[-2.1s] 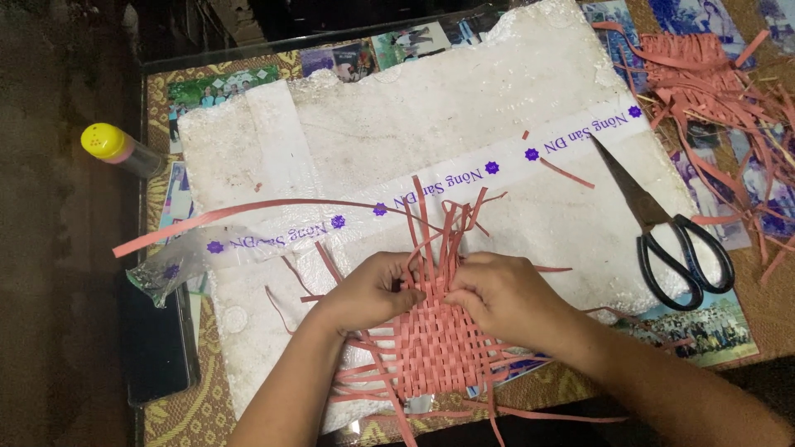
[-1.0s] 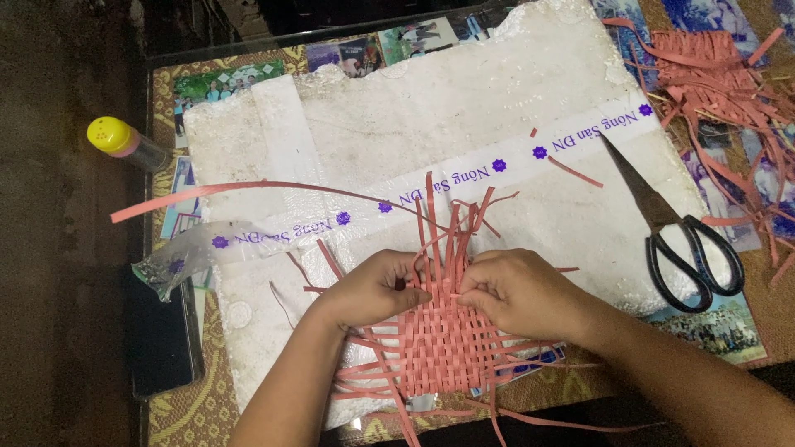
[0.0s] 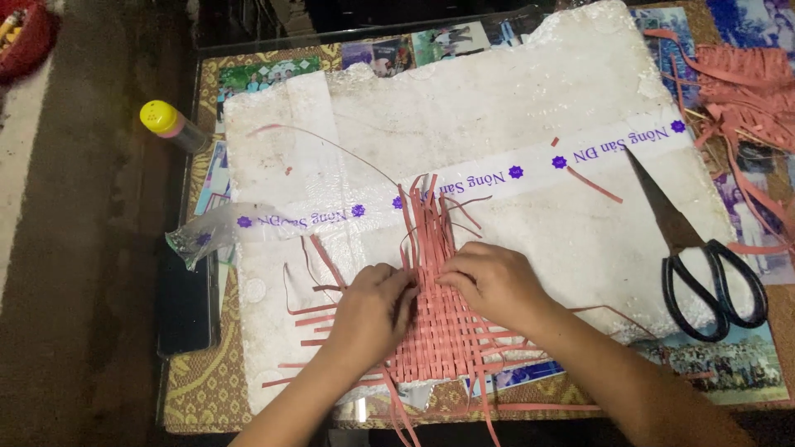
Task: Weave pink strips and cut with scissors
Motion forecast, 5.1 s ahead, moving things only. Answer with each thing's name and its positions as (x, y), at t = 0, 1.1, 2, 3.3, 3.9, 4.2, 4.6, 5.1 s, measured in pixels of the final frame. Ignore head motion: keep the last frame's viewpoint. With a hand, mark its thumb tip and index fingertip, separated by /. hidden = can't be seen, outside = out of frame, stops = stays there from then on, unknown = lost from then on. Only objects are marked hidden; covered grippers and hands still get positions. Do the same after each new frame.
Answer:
left hand: (412, 292)/(413, 284) (418, 286)/(410, 280) (410, 278)/(401, 287) (420, 289)/(401, 288) (413, 281)/(401, 292) (410, 283)/(396, 294) (407, 283)/(396, 292) (402, 287)/(391, 297)

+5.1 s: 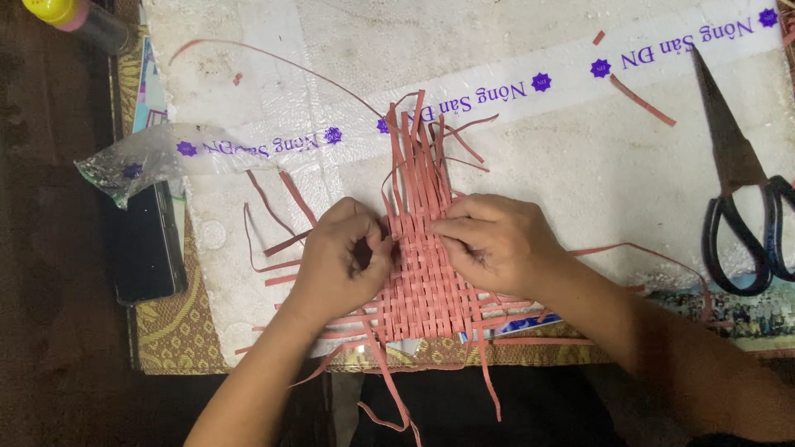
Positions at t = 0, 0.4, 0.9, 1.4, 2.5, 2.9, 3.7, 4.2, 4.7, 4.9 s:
pink woven mat with long loose strips: (420, 274) (428, 276) (429, 283) (438, 296) (454, 246) (408, 230) (396, 263) (407, 273) (428, 270) (431, 270)
left hand: (389, 242)/(375, 254) (406, 230)/(393, 251) (364, 274)/(363, 258) (331, 349)/(327, 343) (211, 263)/(191, 236) (309, 246)/(322, 159) (363, 216)/(358, 229) (369, 239)/(380, 244) (390, 239)/(388, 247) (398, 232)/(399, 241)
right hand: (447, 233)/(435, 235) (453, 239)/(438, 240) (451, 235)/(436, 229) (461, 248)/(442, 231) (523, 252)/(519, 166) (457, 197)/(437, 133) (381, 237)/(358, 230) (391, 247)/(380, 252) (439, 233)/(437, 243) (413, 222)/(415, 225)

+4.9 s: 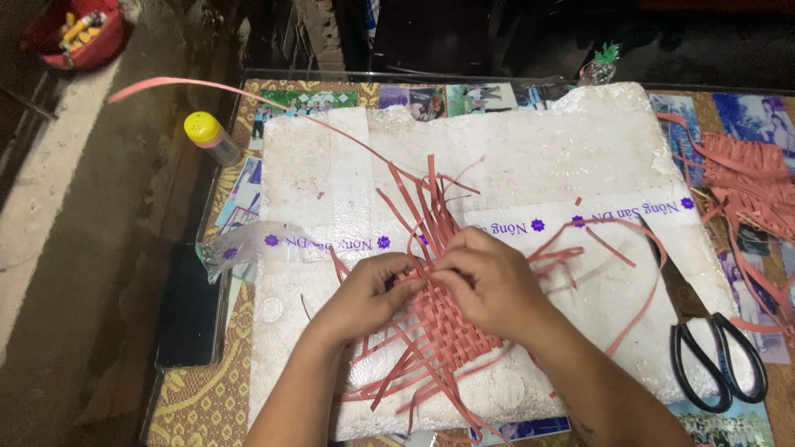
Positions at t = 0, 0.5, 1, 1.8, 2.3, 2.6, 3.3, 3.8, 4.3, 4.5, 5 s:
pink woven mat with long loose strips: (446, 310) (448, 313) (447, 310) (451, 317) (463, 321) (456, 323) (454, 317) (459, 318) (459, 321) stops
left hand: (424, 283)/(424, 290) (425, 281)/(421, 290) (428, 284)/(425, 292) (436, 290)/(432, 298) (436, 296)/(426, 308) (434, 293)/(426, 304) (433, 290)/(424, 302) (435, 287)/(427, 306) (431, 287)/(429, 303) (431, 289)/(434, 302) (434, 291)/(438, 300)
right hand: (437, 274)/(438, 277) (445, 289)/(443, 293) (456, 286)/(452, 292) (462, 285)/(453, 294) (453, 290)/(449, 285) (454, 302)/(453, 294) (464, 285)/(448, 288) (466, 281)/(452, 286) (463, 286)/(448, 289) (459, 288)/(450, 286) (465, 294)/(452, 298)

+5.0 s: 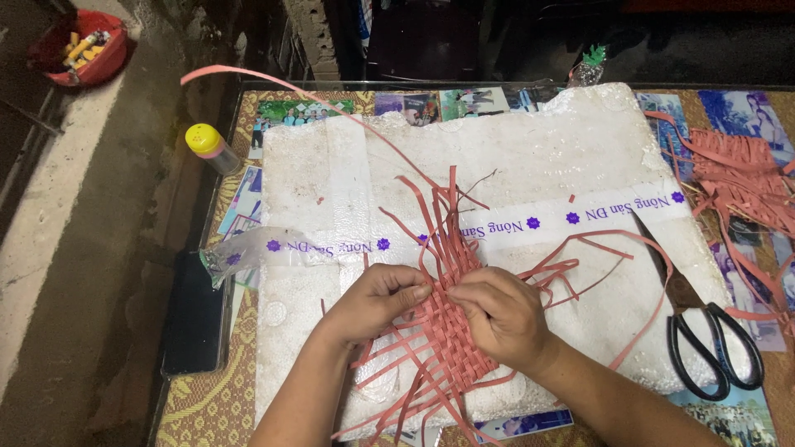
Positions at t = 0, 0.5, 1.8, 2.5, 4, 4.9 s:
pink woven mat with long loose strips: (455, 323) (452, 318) (464, 324) (455, 333) (444, 341) (448, 347)
left hand: (430, 290)/(435, 299) (428, 285)/(431, 298) (436, 293)/(449, 292) (428, 294)/(438, 300) (409, 338)/(403, 320) (406, 326)/(414, 305)
right hand: (460, 291)/(448, 296) (451, 296)/(450, 286) (458, 289)/(454, 291) (456, 312)/(445, 296) (453, 313)/(444, 302) (450, 340)/(422, 322)

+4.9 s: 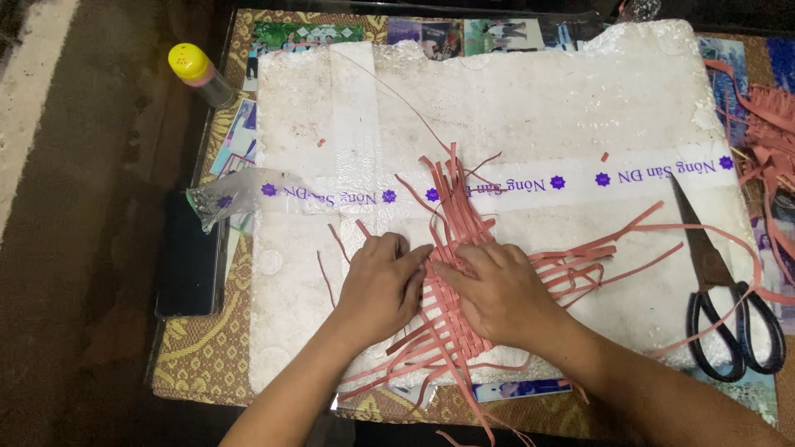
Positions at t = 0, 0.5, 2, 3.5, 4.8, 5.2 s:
pink woven mat with long loose strips: (462, 298) (463, 297) (479, 295) (472, 275) (453, 279) (458, 282)
left hand: (420, 274)/(429, 253) (422, 278)/(428, 260) (443, 285)/(437, 270) (485, 363)/(497, 311) (517, 376)/(514, 307) (522, 380)/(515, 316)
right hand: (465, 291)/(436, 271) (463, 291)/(438, 271) (517, 268)/(501, 235) (532, 304)/(535, 265) (577, 295)/(575, 280) (505, 304)/(533, 295)

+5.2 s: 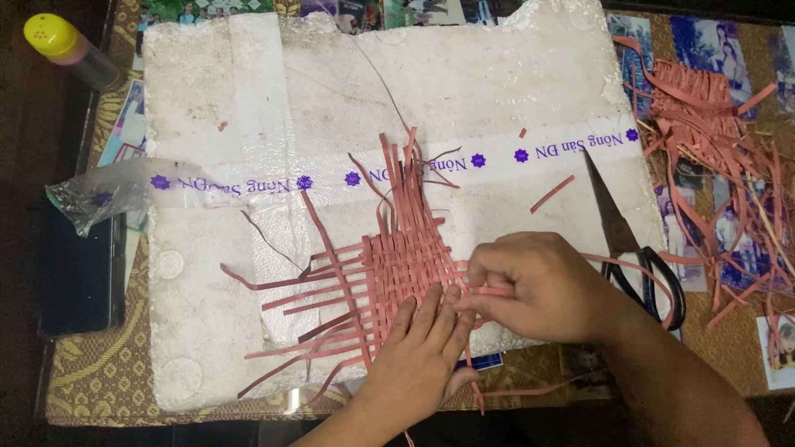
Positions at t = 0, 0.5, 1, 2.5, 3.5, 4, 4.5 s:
pink woven mat with long loose strips: (410, 283) (406, 290) (408, 288) (422, 283) (410, 285) (422, 278) (426, 280)
large black-handled scissors: (624, 250) (624, 250) (624, 250) (639, 260) (523, 380) (526, 379) (530, 378)
left hand: (481, 376)/(470, 311) (475, 367)/(469, 315) (464, 359)/(469, 331) (516, 305)/(522, 292) (497, 282)/(500, 275) (512, 296)/(520, 294) (505, 298)/(519, 293)
right hand: (458, 305)/(486, 293) (364, 302)/(396, 298) (379, 313)/(395, 309) (649, 325)/(671, 285) (520, 424)/(491, 445) unknown

